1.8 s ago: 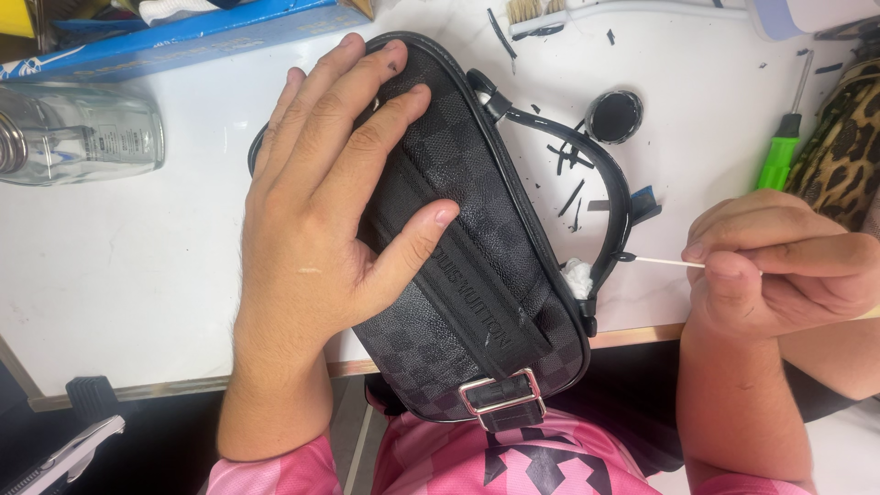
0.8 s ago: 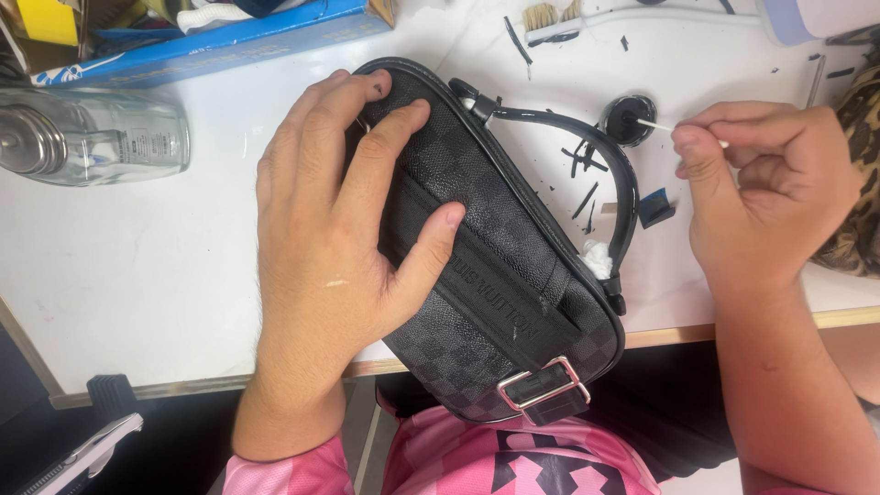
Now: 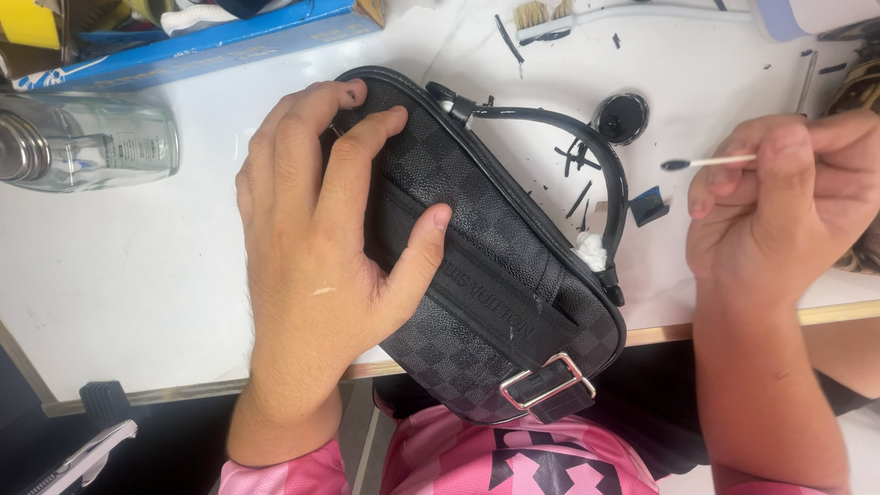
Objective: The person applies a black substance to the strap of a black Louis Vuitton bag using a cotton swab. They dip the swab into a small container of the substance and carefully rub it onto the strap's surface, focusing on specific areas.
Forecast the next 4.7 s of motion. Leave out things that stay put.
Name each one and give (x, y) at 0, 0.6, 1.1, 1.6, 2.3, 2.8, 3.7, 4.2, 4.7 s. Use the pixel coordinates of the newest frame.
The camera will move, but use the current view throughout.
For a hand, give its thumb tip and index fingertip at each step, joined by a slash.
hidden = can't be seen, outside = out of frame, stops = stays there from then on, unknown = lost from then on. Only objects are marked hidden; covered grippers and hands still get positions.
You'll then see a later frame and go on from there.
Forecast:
cotton swab with black tip: (722, 161) (693, 207) (691, 208) (687, 215) (688, 229) (684, 239) (671, 124) (648, 134) (717, 192)
right hand: (787, 136)/(786, 165) (758, 195)/(774, 192) (749, 192)/(773, 190) (743, 196)/(777, 195) (736, 210)/(775, 209) (728, 222)/(773, 218) (695, 132)/(728, 150) (681, 116)/(709, 155) (773, 164)/(782, 194)

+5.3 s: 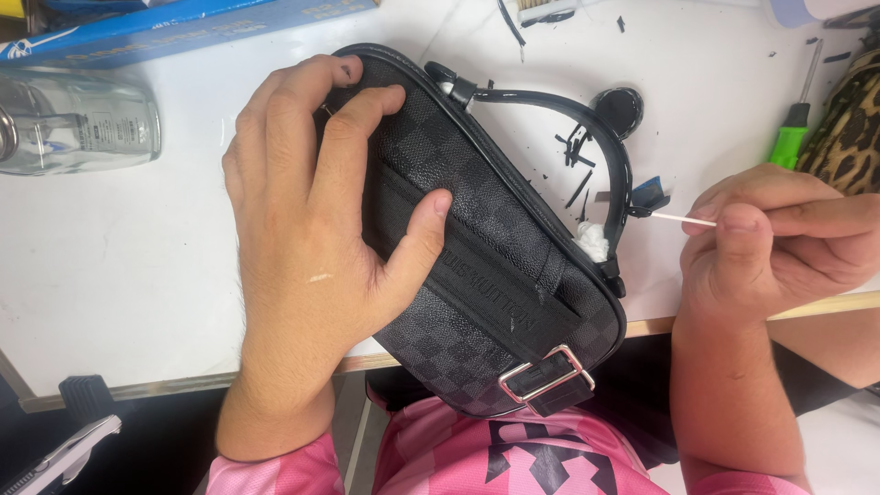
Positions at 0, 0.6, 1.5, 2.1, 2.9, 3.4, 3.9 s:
cotton swab with black tip: (690, 220) (689, 225) (686, 242) (683, 252) (700, 260) (667, 131) (633, 131)
right hand: (741, 207)/(782, 215) (734, 206)/(776, 215) (721, 223)/(764, 234) (713, 231)/(762, 239) (775, 243)/(787, 233) (691, 140)/(730, 155) (661, 123)/(687, 155)

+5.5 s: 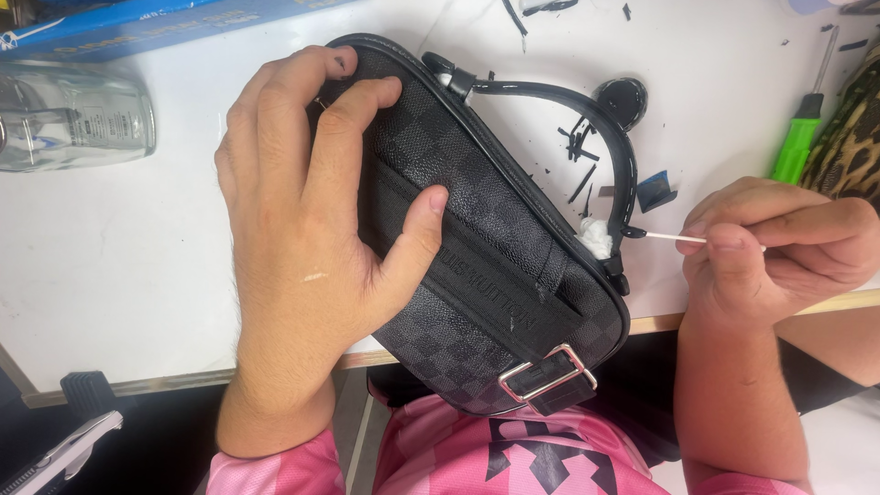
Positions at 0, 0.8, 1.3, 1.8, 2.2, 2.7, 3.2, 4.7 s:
cotton swab with black tip: (690, 239) (687, 254) (688, 260) (690, 262) (695, 270) (702, 257) (693, 266) (706, 267)
right hand: (727, 226)/(773, 228) (722, 233)/(768, 240) (725, 238)/(766, 244) (747, 251)/(773, 247) (759, 262)/(766, 262) (742, 257)/(769, 250) (717, 271)/(766, 255) (740, 271)/(771, 250)

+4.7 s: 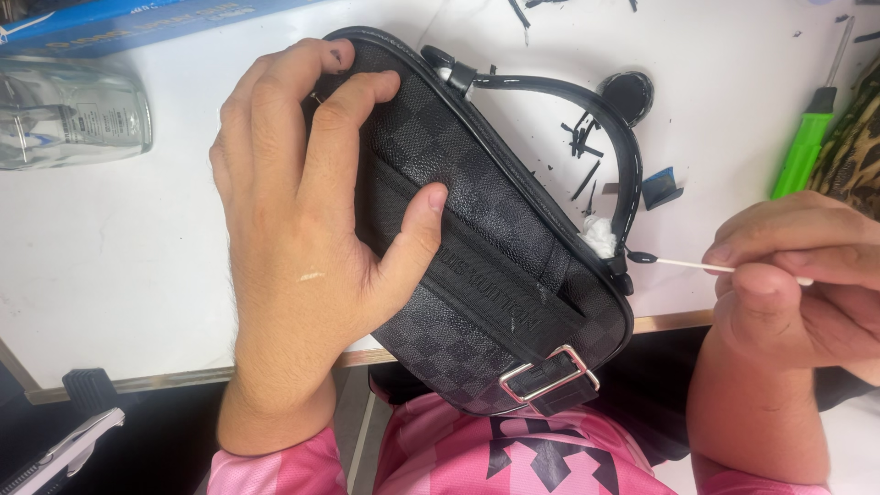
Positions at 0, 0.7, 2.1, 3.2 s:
cotton swab with black tip: (716, 268) (736, 284) (736, 290) (726, 257)
right hand: (752, 274)/(786, 251) (786, 300)/(805, 269) (795, 290)/(801, 271) (803, 248)/(800, 242)

